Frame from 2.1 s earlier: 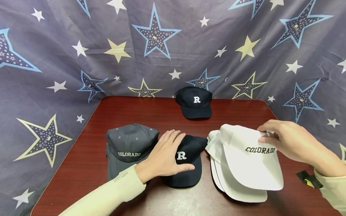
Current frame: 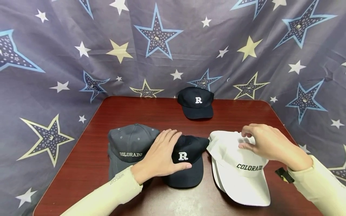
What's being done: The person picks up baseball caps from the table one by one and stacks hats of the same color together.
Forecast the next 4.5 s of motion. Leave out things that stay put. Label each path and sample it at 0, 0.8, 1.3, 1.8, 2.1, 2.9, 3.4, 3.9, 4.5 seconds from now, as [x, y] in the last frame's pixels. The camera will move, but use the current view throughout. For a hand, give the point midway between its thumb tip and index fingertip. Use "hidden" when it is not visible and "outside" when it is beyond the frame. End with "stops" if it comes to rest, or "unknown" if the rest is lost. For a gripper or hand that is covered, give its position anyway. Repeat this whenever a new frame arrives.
navy baseball cap with white R: [196, 103] [196, 103] [196, 103] [196, 103] [196, 103] [192, 103] [192, 106] [193, 114] [196, 106]
left hand: [181, 147] [168, 142] [166, 144] [172, 149] [175, 151] stops
right hand: [235, 143] [214, 114] [206, 104] [198, 97] [194, 97] [191, 95] [191, 96] [192, 100] [194, 89]

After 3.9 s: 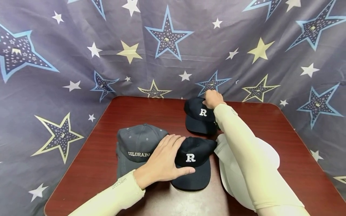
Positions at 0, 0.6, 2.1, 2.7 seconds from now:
navy baseball cap with white R: [201, 116] [205, 107] [197, 153] [194, 166]
right hand: [200, 101] [202, 90] [194, 131] [190, 144]

